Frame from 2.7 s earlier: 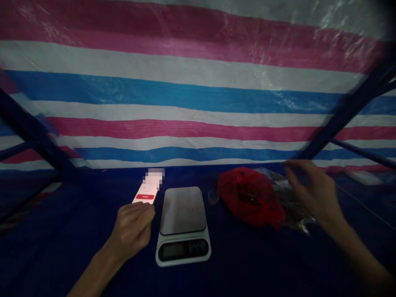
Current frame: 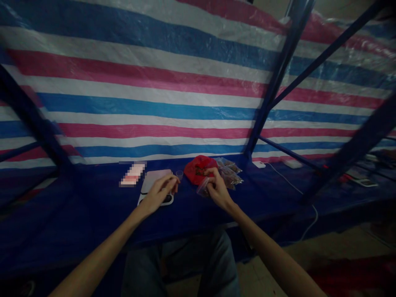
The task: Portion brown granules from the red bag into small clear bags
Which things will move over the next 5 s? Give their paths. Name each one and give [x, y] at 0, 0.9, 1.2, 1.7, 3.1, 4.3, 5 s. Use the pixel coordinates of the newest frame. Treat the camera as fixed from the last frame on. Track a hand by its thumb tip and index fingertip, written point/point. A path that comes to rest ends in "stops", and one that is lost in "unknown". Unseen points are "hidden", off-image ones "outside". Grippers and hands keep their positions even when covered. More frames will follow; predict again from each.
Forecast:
small clear zip bag: [205, 187] [177, 173] [176, 175] [176, 178] [177, 179] [176, 181] [177, 177]
left hand: [173, 180]/[176, 185] [180, 174]/[176, 179] [180, 180]/[178, 184] [179, 179]/[178, 184] [176, 177]/[175, 183] [175, 181]/[175, 182] [172, 180]/[171, 183]
right hand: [209, 186]/[207, 176] [178, 166]/[182, 171] [175, 172]/[178, 180] [175, 173]/[177, 179] [175, 181]/[176, 183] [176, 182]/[177, 184] [182, 177]/[185, 179]

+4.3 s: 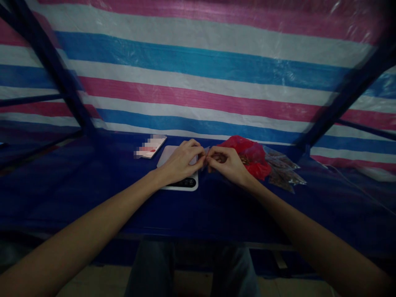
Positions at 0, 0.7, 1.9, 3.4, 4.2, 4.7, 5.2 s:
small clear zip bag: [206, 159] [207, 155] [262, 136] [252, 145] [253, 143] [251, 147] [245, 132]
left hand: [204, 159]/[203, 161] [199, 157]/[197, 161] [193, 143]/[197, 142] [196, 145]/[199, 139] [201, 150]/[207, 143] [199, 149]/[205, 141] [196, 146]/[202, 139]
right hand: [206, 161]/[207, 163] [213, 156]/[219, 160] [269, 131]/[270, 133] [252, 140]/[252, 145] [259, 136]/[257, 143] [255, 142]/[256, 145] [259, 142]/[243, 131]

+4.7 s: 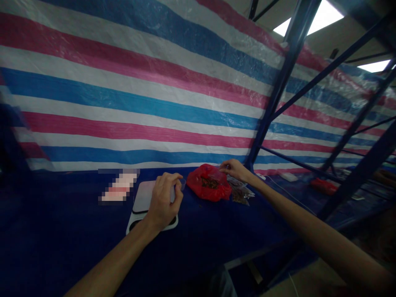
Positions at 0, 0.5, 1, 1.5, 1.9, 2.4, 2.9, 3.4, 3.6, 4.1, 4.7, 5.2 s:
small clear zip bag: [217, 174] [211, 167] [190, 213] [197, 221] stops
small clear zip bag: hidden hidden [238, 184] [238, 184] [236, 181] [212, 166] [190, 188] [189, 189] [185, 186] [187, 201] [184, 194] [185, 196]
left hand: [178, 186]/[183, 179] [176, 184]/[181, 177] [176, 184]/[179, 175] [180, 192]/[189, 193] [177, 190]/[184, 193] [187, 175]/[189, 171] [183, 184]/[182, 190] [187, 189]/[184, 189] [185, 187]/[182, 187] [186, 189]/[186, 190] [188, 192]/[185, 196] [188, 193]/[186, 198]
right hand: [219, 169]/[220, 171] [221, 172]/[209, 164] [194, 234]/[184, 208] [239, 185]/[237, 178] [235, 177]/[234, 179] [215, 160]/[212, 162] [188, 178]/[189, 180] [182, 184]/[183, 186] [192, 178]/[190, 174] [181, 186]/[184, 186] [182, 186]/[181, 190] [181, 187]/[182, 191]

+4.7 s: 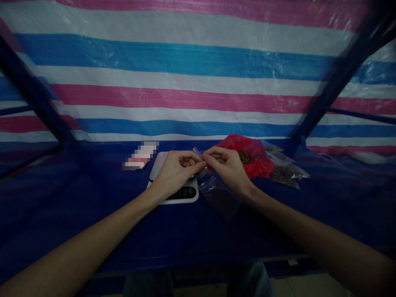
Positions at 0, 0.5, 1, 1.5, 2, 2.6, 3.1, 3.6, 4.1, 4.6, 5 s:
small clear zip bag: [200, 163] [203, 165] [204, 161] [202, 161] [200, 155] [200, 151] [201, 153] [199, 150] [259, 134] [251, 146] [247, 143]
left hand: [209, 163]/[206, 168] [210, 165]/[207, 170] [204, 161]/[202, 168] [192, 160]/[190, 166] [186, 145]/[186, 153] [190, 145]/[189, 153] [189, 145]/[187, 155] [190, 147]/[189, 155] [193, 149]/[194, 147] [191, 159]/[197, 154] [190, 164]/[198, 162]
right hand: [201, 155]/[201, 160] [200, 156]/[201, 162] [202, 156]/[203, 159] [207, 153]/[210, 154] [214, 139]/[198, 146] [212, 143]/[206, 146] [212, 144]/[211, 150] [208, 145]/[204, 153] [261, 127]/[260, 132] [249, 139]/[251, 140] [249, 140]/[252, 141]

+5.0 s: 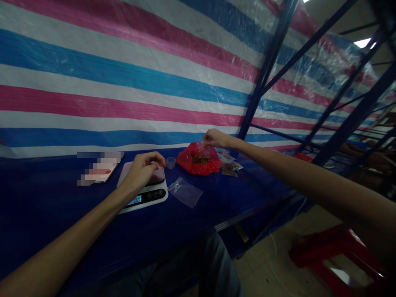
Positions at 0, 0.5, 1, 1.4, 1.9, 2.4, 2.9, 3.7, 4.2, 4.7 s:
small clear zip bag: [204, 148] [201, 135] [182, 189] [188, 191] [187, 187] stops
small clear zip bag: hidden [229, 168] [229, 168] [230, 166] [243, 150] [178, 151] [173, 162] [168, 164] stops
left hand: [159, 168]/[166, 166] [155, 165]/[162, 165] [163, 165]/[170, 162] [178, 193]/[186, 198] [175, 181]/[188, 176] [175, 150]/[175, 159] [176, 157]/[171, 167] [175, 159]/[173, 168] [176, 162]/[167, 171] [173, 164]/[165, 172]
right hand: [205, 146]/[207, 147] [207, 135]/[202, 137] [198, 200]/[182, 185] [229, 169]/[225, 159] [248, 154]/[242, 151] [184, 135]/[181, 140] [172, 149]/[175, 152] [168, 158]/[169, 159] [169, 153]/[174, 161] [166, 158]/[169, 165]

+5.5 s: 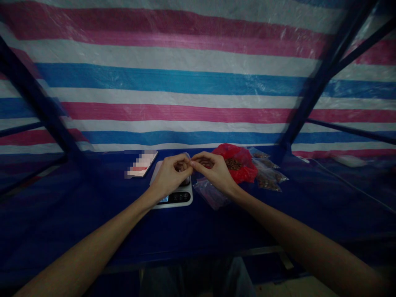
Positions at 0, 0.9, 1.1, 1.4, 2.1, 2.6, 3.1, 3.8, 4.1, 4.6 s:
small clear zip bag: [189, 165] [193, 163] [193, 160] [189, 150] [198, 147] [238, 140] [239, 149] [240, 146] [246, 148] [236, 153]
left hand: [196, 167]/[191, 171] [188, 167]/[182, 175] [186, 165]/[183, 172] [180, 152]/[179, 164] [176, 152]/[171, 168] [180, 162]/[174, 173] [182, 165]/[176, 176] [180, 163]/[172, 174] [180, 163]/[173, 174] [171, 159]/[166, 169]
right hand: [190, 163]/[190, 162] [202, 164]/[207, 167] [204, 163]/[207, 166] [205, 148]/[202, 144] [207, 143]/[204, 144] [245, 136]/[243, 134] [238, 143]/[235, 145] [242, 143]/[239, 146] [242, 145]/[244, 148] [230, 147]/[233, 151]

